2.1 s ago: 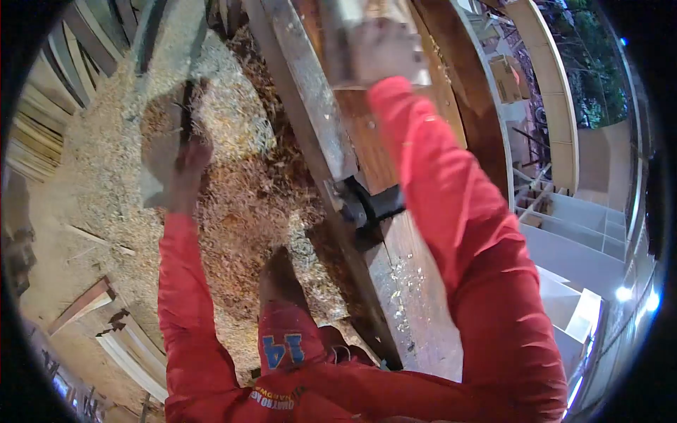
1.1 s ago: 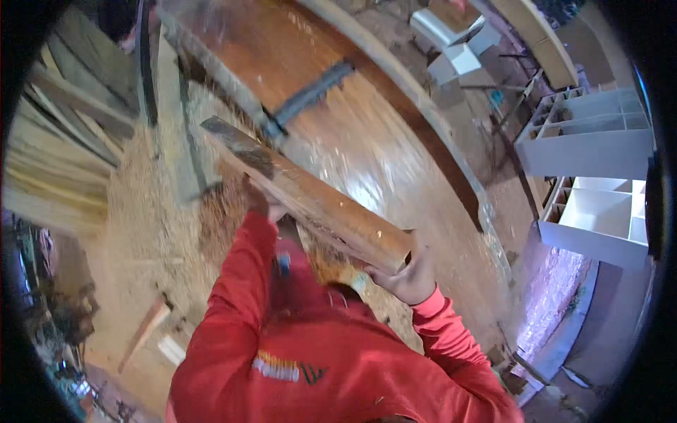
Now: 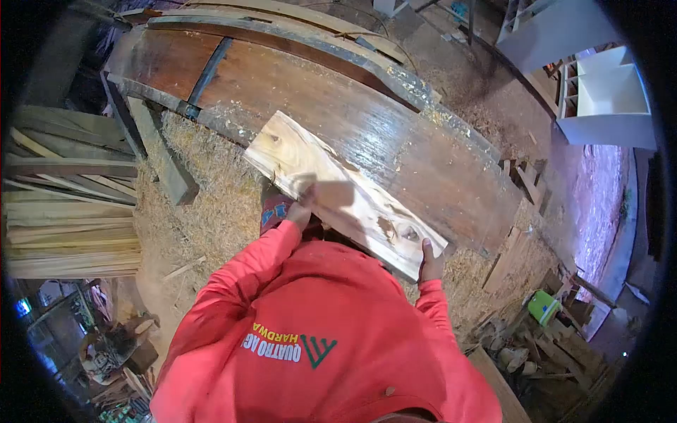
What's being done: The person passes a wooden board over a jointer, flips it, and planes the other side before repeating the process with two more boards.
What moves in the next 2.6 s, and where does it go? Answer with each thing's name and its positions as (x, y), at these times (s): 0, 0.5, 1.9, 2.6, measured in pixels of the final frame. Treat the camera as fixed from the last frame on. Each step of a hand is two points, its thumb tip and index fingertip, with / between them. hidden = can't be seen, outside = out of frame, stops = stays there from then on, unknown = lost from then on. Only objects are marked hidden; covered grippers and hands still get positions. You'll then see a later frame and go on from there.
short thick wooden board with knots: (344, 196) (340, 132) (294, 68) (268, 61)
left hand: (311, 189)/(315, 195) (296, 126)/(285, 134) (274, 47)/(258, 40) (247, 42)/(234, 36)
right hand: (430, 239)/(438, 236) (424, 188)/(431, 197) (346, 99)/(348, 83) (307, 83)/(310, 67)

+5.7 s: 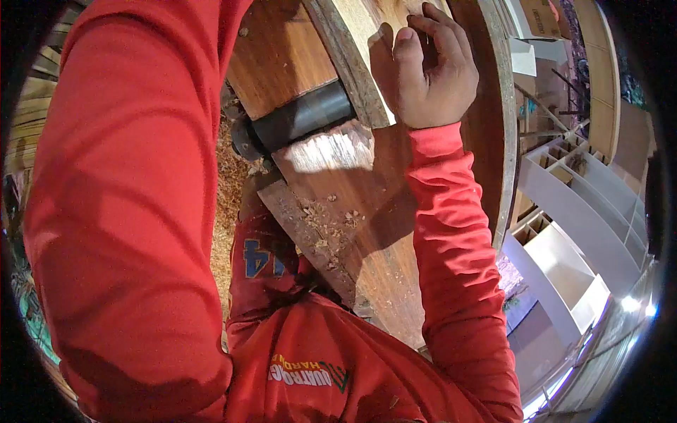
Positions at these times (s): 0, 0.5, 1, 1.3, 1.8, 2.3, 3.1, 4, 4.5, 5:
short thick wooden board with knots: hidden hidden outside outside (79, 38) (266, 304) (387, 329) (440, 290) (447, 279) (450, 253)

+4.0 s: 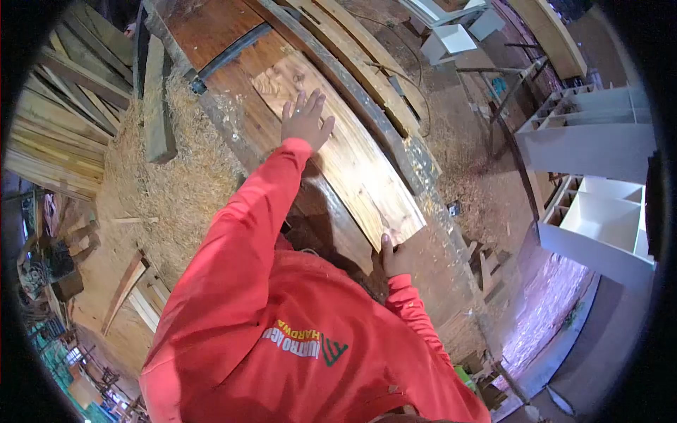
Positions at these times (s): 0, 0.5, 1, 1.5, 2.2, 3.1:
short thick wooden board with knots: (344, 148) (320, 113) (308, 91) (294, 82) (289, 70) (280, 61)
left hand: (330, 119)/(321, 94) (306, 83)/(300, 65) (291, 67)/(287, 51) (281, 56)/(278, 41) (268, 45)/(268, 29) (263, 36)/(265, 21)
right hand: (384, 233)/(387, 253) (356, 203)/(372, 208) (335, 166)/(339, 155) (329, 142)/(331, 129) (315, 118)/(326, 101) (308, 107)/(316, 87)

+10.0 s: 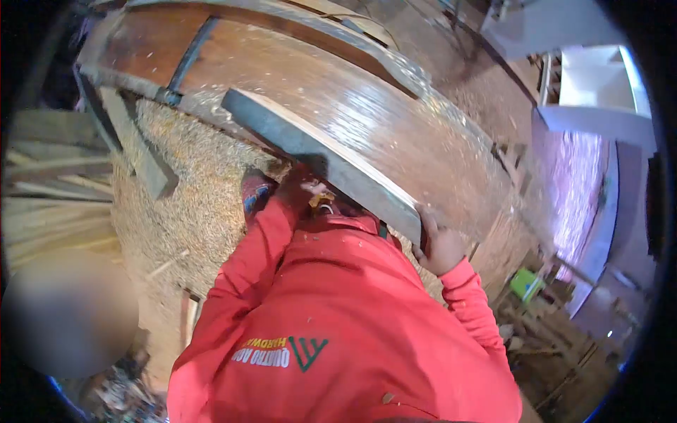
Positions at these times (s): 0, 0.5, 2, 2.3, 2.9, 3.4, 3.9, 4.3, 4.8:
short thick wooden board with knots: (328, 161) (366, 166) (359, 166) (358, 164) (356, 164) (356, 164) (352, 158) (380, 170) (344, 149)
left hand: (290, 158)/(308, 154) (321, 147)/(319, 144) (593, 349)/(593, 298) (592, 362)/(597, 312) (591, 368)/(600, 318) (601, 364)/(609, 316) unknown
right hand: (415, 245)/(420, 206) (428, 216)/(427, 193) (435, 231)/(440, 197) stops

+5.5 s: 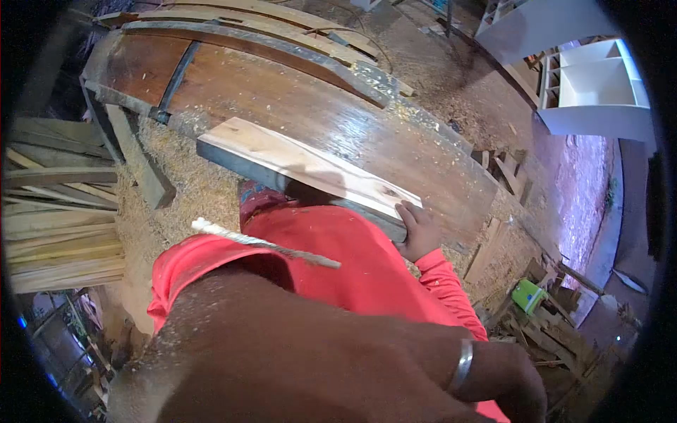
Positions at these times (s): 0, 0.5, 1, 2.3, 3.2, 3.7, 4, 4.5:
short thick wooden board with knots: (311, 173) (310, 172) (337, 182) (310, 165) (299, 67) (252, 49) (235, 45) (211, 41)
right hand: (394, 240)/(400, 205) (392, 239)/(400, 206) (395, 240)/(399, 205) (404, 230)/(405, 193) (394, 126)/(395, 98) (329, 92)/(328, 60) (302, 79)/(303, 49) (262, 61)/(269, 39)

